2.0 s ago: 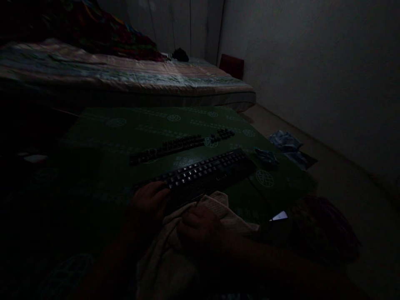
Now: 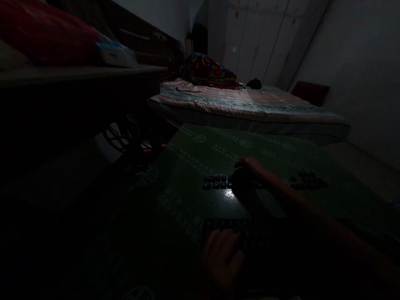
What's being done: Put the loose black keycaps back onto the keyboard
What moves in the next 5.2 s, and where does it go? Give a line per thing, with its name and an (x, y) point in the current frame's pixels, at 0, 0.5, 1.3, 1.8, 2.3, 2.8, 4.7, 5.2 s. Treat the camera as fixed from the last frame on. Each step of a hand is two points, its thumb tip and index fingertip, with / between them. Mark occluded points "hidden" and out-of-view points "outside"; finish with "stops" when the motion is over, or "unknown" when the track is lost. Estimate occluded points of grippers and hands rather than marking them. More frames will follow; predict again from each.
black keycap: (237, 173) (235, 174) (235, 176) (244, 234) (243, 238) (247, 243) hidden hidden
left hand: (237, 259)/(241, 255) (239, 263)/(242, 256) (240, 264)/(245, 257) (244, 265)/(248, 256) (244, 265)/(247, 259) (246, 266)/(247, 259) (247, 268)/(252, 260) (246, 268)/(251, 261)
right hand: (242, 171)/(236, 168) (238, 173)/(240, 175) (240, 170)/(237, 169) (259, 254)/(247, 249) (258, 261)/(248, 252) (263, 275)/(252, 264) (248, 172)/(244, 171) unknown

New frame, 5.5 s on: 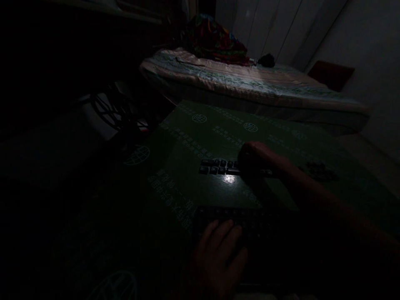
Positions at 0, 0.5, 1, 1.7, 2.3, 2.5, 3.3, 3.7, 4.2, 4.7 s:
black keycap: hidden (254, 199) (258, 241) (259, 245) (259, 245) (259, 243) (258, 243) (256, 244) stops
left hand: (239, 262)/(245, 254) (239, 265)/(248, 251) (241, 266)/(249, 251) (242, 268)/(254, 250) (242, 267)/(255, 250) (242, 268)/(253, 250) (244, 264)/(247, 248) (245, 264)/(248, 250) stops

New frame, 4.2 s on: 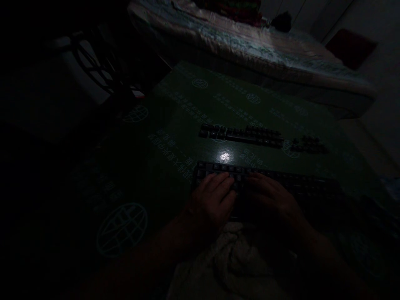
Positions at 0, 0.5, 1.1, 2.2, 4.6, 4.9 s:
left hand: (232, 203)/(236, 196) (231, 203)/(235, 197) (233, 209)/(244, 197) stops
right hand: (254, 200)/(244, 194) (253, 198)/(243, 194) (249, 202)/(243, 197) (247, 208)/(239, 201) (246, 127)/(246, 128) (255, 138)/(251, 138)

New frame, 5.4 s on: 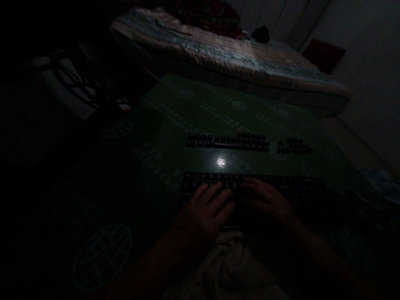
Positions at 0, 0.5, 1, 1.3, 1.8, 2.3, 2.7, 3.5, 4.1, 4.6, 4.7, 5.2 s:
left hand: (224, 218)/(234, 204) (223, 217)/(234, 205) (224, 218)/(234, 205) (224, 217)/(233, 205) (220, 213)/(232, 202) (217, 205)/(226, 195) (201, 214)/(205, 197) (211, 220)/(210, 200) (220, 212)/(218, 192) (237, 215)/(233, 196) (239, 214)/(235, 196) (252, 213)/(247, 195)
right hand: (250, 202)/(239, 199) (248, 209)/(242, 203) (247, 214)/(239, 209) (241, 218)/(236, 212) (262, 246)/(253, 236) (262, 257)/(254, 244) (268, 265)/(257, 249) (263, 264)/(253, 248) (267, 265)/(255, 249) (265, 263)/(254, 248) (266, 262)/(255, 249) (262, 258)/(253, 247)

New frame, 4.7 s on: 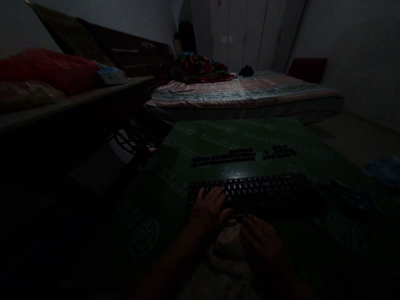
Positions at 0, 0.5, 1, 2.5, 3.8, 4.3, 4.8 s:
left hand: (230, 208)/(227, 196) (240, 207)/(236, 194) (250, 202)/(246, 192) (270, 203)/(269, 189) (266, 197)/(264, 183) (236, 198)/(238, 186) (226, 201)/(228, 189)
right hand: (248, 239)/(242, 232) (247, 238)/(241, 231) (248, 236)/(240, 226) (249, 232)/(241, 227) (248, 234)/(241, 227) (246, 237)/(240, 229) (246, 216)/(240, 211)

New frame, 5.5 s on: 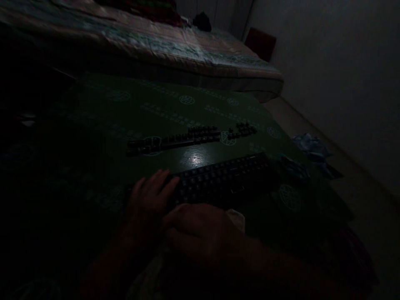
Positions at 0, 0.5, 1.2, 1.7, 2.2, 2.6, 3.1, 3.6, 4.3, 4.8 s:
beige towel: (169, 267) (181, 275) (195, 285) (193, 284) (196, 277) (194, 280) (176, 271) (155, 260) hidden hidden
left hand: (176, 201)/(179, 181) (181, 196)/(178, 178) (186, 198)/(179, 177) (186, 199)/(179, 178) (184, 203)/(177, 181) (185, 208)/(178, 187) (183, 213)/(175, 190) (181, 210)/(175, 187) (184, 214)/(176, 187) (182, 215)/(175, 186)

